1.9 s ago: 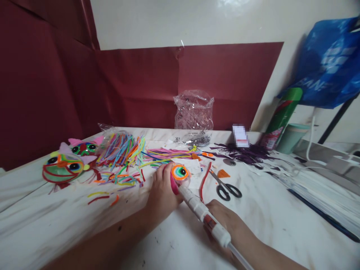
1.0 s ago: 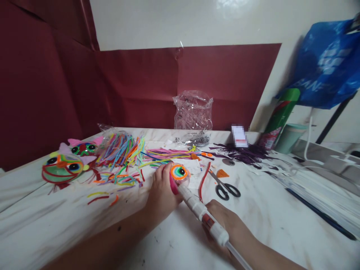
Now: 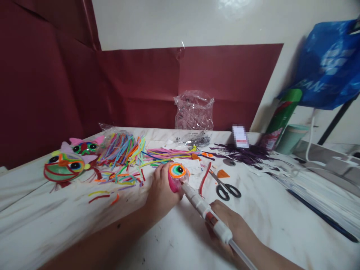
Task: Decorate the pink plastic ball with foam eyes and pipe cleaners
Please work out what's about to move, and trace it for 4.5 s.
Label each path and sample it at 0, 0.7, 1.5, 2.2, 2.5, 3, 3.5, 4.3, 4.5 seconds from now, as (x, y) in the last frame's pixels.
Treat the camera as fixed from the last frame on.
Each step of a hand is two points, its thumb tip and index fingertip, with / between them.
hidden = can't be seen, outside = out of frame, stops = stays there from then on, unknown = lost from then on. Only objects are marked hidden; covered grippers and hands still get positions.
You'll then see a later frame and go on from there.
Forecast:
right hand: (207, 220)/(208, 225) (205, 223)/(210, 228) (206, 223)/(209, 229) (207, 225)/(208, 233) (209, 221)/(208, 228) stops

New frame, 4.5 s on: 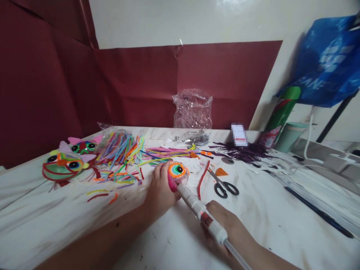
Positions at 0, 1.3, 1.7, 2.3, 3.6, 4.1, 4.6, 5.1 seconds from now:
pink plastic ball with foam eyes: (177, 176) (177, 176) (173, 173) (172, 171) (176, 176) (175, 176) (174, 179) (174, 179)
white hot glue gun: (202, 214) (202, 213) (224, 197) (258, 191) (245, 189) stops
long red pipe cleaner: (199, 185) (199, 185) (199, 185) (199, 185) (201, 189) (189, 179) (182, 188) (226, 188)
left hand: (178, 184)/(171, 162) (179, 183)/(171, 162) (177, 183)/(165, 160) (178, 180)/(165, 158) (180, 188)/(170, 163) (180, 188)/(167, 161) (177, 187)/(175, 197) (173, 182)/(168, 193)
right hand: (203, 221)/(209, 228) (202, 221)/(206, 226) (218, 197)/(216, 190) (248, 191)/(243, 188) (204, 189)/(202, 194) (193, 178)/(197, 185) (190, 183)/(193, 191) (248, 186)/(252, 197)

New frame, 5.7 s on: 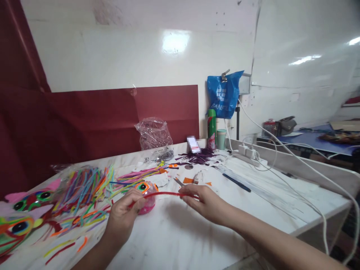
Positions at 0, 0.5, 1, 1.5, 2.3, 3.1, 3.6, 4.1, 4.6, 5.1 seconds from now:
long red pipe cleaner: (174, 194) (173, 197) (188, 185) (198, 182) (222, 225) (191, 225) (162, 218) (151, 197) stops
left hand: (144, 198)/(143, 209) (137, 201)/(137, 209) (155, 224)/(161, 228) (171, 241)/(167, 250) (161, 249)/(160, 264) (163, 245)/(158, 260) (144, 223)/(140, 239) (150, 206)/(141, 183) (150, 209)/(142, 185) (150, 206)/(143, 187)
right hand: (185, 198)/(179, 199) (173, 198)/(177, 202) (186, 179)/(187, 184) (193, 188)/(192, 193) (171, 240)/(173, 247) (177, 240)/(170, 230) (165, 216)/(167, 225) (154, 196)/(151, 200) stops

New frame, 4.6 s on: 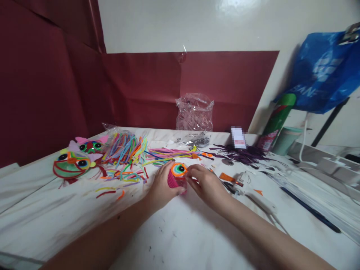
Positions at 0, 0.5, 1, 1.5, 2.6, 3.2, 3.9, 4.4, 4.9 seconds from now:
left hand: (180, 189)/(176, 162) (181, 186)/(177, 164) (176, 178)/(176, 163) (177, 178)/(177, 164) (176, 178)/(176, 164) (173, 175)/(176, 164) (174, 178)/(175, 164) (174, 179)/(176, 164) (170, 182)/(176, 165)

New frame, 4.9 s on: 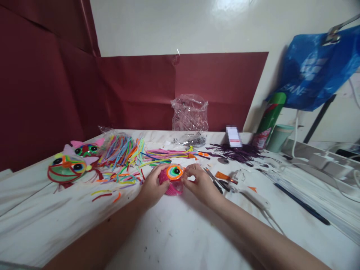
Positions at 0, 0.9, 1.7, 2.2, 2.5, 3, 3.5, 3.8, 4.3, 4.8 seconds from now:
left hand: (166, 183)/(171, 166) (169, 180)/(171, 165) (171, 180)/(171, 165) (174, 180)/(171, 166) (172, 180)/(169, 165) (166, 174)/(168, 165) (171, 179)/(167, 165) (165, 173)/(169, 164) (168, 179)/(169, 165) (166, 179)/(169, 165)

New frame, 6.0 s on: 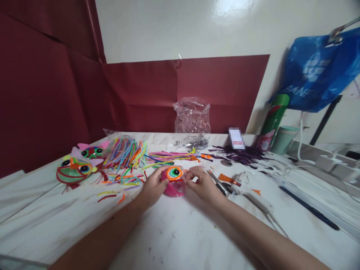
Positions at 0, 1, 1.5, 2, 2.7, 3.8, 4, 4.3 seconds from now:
left hand: (170, 179)/(172, 167) (170, 178)/(172, 167) (177, 188)/(168, 168) (179, 190)/(170, 167) (176, 191)/(169, 164) (170, 190)/(165, 160) stops

